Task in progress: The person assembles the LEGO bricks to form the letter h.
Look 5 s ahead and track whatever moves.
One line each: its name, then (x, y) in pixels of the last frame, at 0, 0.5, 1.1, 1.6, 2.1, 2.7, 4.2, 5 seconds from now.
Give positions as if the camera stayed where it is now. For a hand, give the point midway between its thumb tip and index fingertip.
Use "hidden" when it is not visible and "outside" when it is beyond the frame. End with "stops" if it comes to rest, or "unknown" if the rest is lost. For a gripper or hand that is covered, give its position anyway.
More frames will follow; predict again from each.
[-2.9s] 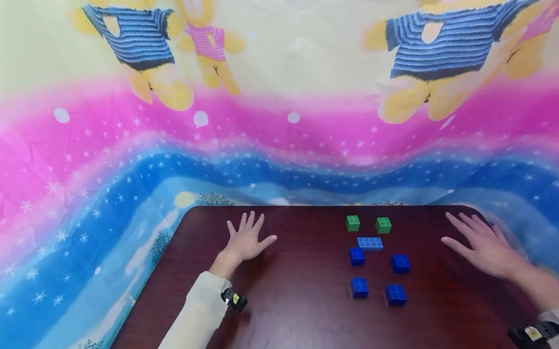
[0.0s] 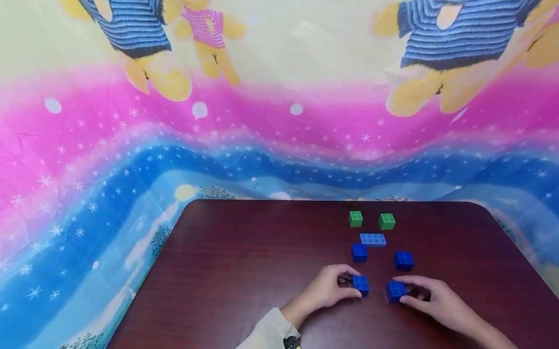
dark blue square brick: (396, 291) (388, 287) (373, 286) (364, 283) (359, 281) stops
right hand: (399, 289) (391, 284) (378, 284) (367, 282) (363, 279) stops

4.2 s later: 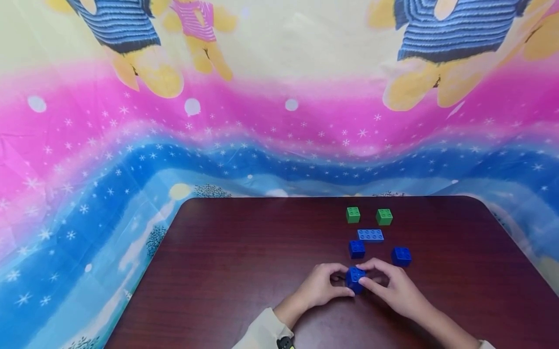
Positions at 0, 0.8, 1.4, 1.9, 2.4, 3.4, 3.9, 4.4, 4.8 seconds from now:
dark blue square brick: (354, 288) (354, 288) (355, 288) (355, 288) (356, 289) (320, 283) (293, 279) (281, 275) (271, 272)
dark blue square brick: (356, 276) (356, 276) (356, 275) (356, 276) (356, 277) (319, 272) (292, 267) (279, 265) (269, 262)
left hand: (358, 285) (358, 285) (358, 285) (359, 286) (358, 286) (321, 282) (294, 277) (282, 273) (272, 270)
right hand: (361, 274) (359, 275) (360, 277) (360, 277) (359, 277) (372, 264) (401, 252) (421, 242) (416, 243)

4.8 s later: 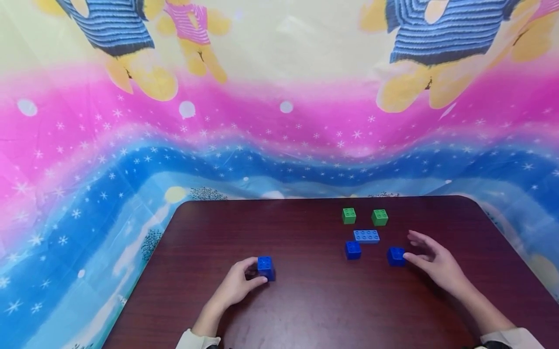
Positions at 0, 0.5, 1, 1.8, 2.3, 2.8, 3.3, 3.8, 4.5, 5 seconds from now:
left hand: (269, 272) (269, 271) (272, 269) (272, 254) (293, 246) (330, 249) (351, 247) (355, 243) (360, 246) (361, 248)
right hand: (411, 243) (402, 247) (399, 252) stops

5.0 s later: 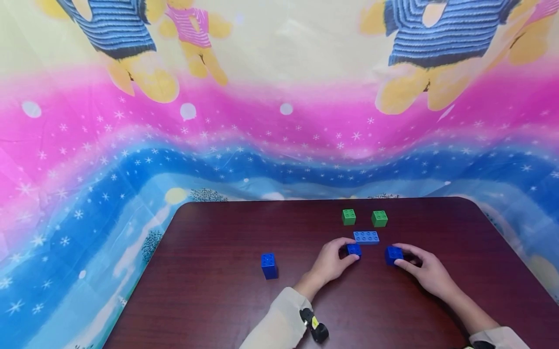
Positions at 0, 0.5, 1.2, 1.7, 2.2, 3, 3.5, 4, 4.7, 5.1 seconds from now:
dark blue square brick: (354, 250) (351, 255) (345, 261) (341, 265) (337, 266) stops
dark blue square brick: (394, 255) (394, 255) (394, 255) (395, 255) (395, 255) (390, 255) (376, 258) (363, 261) (347, 262) (342, 262)
left hand: (360, 249) (358, 254) (351, 261) (347, 265) (343, 266) stops
right hand: (398, 253) (398, 254) (398, 253) (399, 253) (398, 253) (395, 253) (380, 254) (368, 258) (350, 261) (346, 261)

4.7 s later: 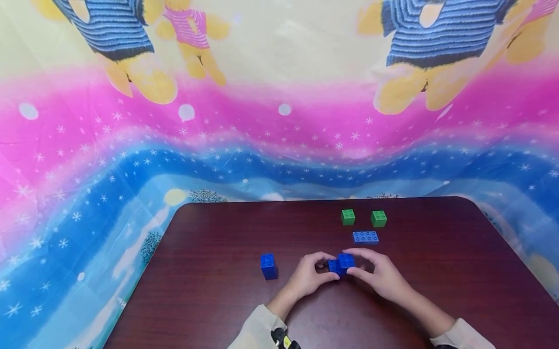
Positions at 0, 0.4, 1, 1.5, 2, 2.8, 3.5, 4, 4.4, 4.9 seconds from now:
right hand: (349, 261) (345, 261) (342, 260) stops

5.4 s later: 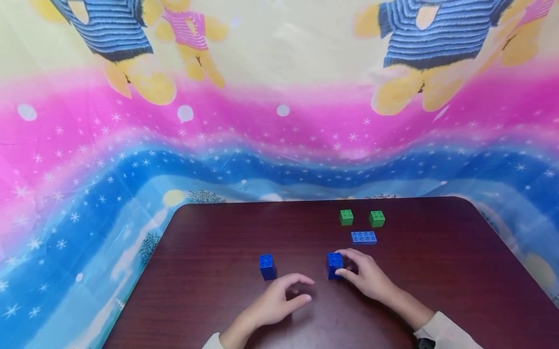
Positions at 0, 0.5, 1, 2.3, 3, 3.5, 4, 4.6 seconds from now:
dark blue square brick: (268, 274) (268, 274) (268, 274) (269, 274) (278, 275) (288, 272) (295, 270) (297, 271)
dark blue square brick: (266, 263) (266, 263) (266, 263) (267, 263) (275, 263) (286, 260) (293, 258) (294, 260)
dark blue square brick: (334, 273) (334, 273) (333, 273) (334, 274) (330, 275) (326, 272) (322, 271) (321, 271)
dark blue square brick: (335, 261) (336, 261) (335, 261) (336, 262) (331, 262) (327, 260) stops
left hand: (315, 291) (284, 300) (254, 286) (268, 266) (277, 268) (288, 265) (295, 264) (296, 265)
right hand: (338, 263) (337, 265) (338, 264) (338, 264) (333, 265) (329, 263) stops

